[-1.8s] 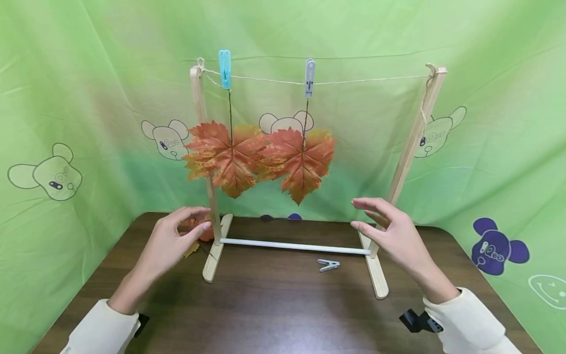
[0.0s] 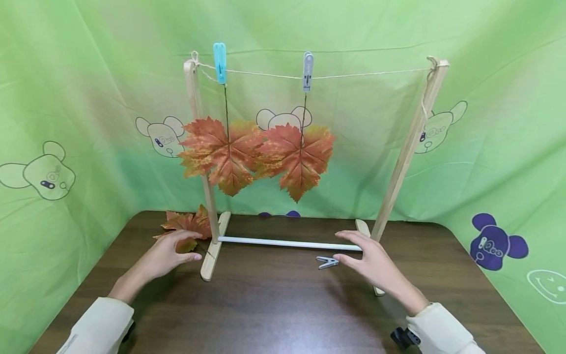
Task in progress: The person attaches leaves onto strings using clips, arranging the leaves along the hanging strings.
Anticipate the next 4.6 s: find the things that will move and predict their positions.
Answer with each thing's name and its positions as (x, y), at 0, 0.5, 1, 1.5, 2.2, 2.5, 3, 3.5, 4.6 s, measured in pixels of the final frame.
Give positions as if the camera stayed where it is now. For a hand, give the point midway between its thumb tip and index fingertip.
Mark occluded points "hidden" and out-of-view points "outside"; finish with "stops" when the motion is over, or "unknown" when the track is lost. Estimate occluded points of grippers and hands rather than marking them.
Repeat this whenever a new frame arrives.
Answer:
orange maple leaf: (187, 227) (187, 227) (187, 227) (187, 227) (179, 229) (173, 235) (164, 255) (162, 264) (174, 280)
left hand: (216, 245) (221, 248) (224, 252) (222, 250) (221, 251) (221, 252) (220, 254) (216, 257) (227, 256)
right hand: (349, 244) (344, 249) (340, 252) (335, 257) (334, 262) (334, 264) (333, 266) (333, 267) (337, 260)

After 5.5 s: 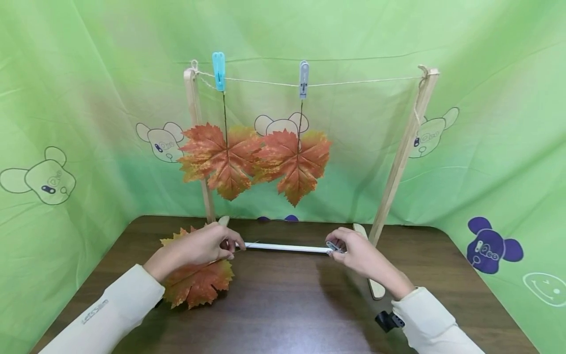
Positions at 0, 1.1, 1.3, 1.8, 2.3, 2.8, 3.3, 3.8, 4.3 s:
orange maple leaf: (196, 274) (258, 244) (272, 237) (301, 220) (326, 211) (345, 204) (354, 197) (356, 184) (359, 180)
gray-blue clothespin: (333, 247) (342, 239) (345, 237) (358, 226) (367, 196) (381, 167) (384, 141) (389, 117) (393, 99)
left hand: (255, 254) (315, 216) (327, 208) (352, 185) (368, 171) (381, 158) (386, 147) (388, 138) (389, 134)
right hand: (342, 249) (353, 239) (355, 238) (366, 229) (377, 196) (393, 161) (395, 136) (402, 112) (406, 93)

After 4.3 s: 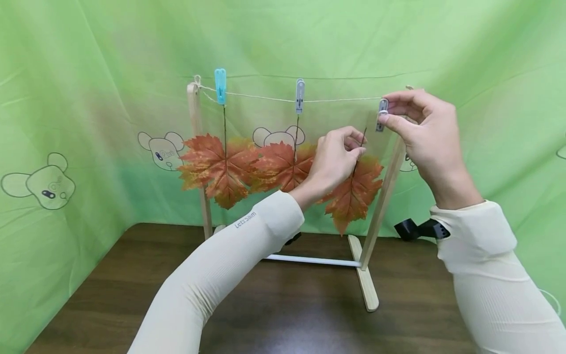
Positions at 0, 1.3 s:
gray-blue clothespin: (382, 114) (379, 83)
right hand: (395, 109) (397, 70)

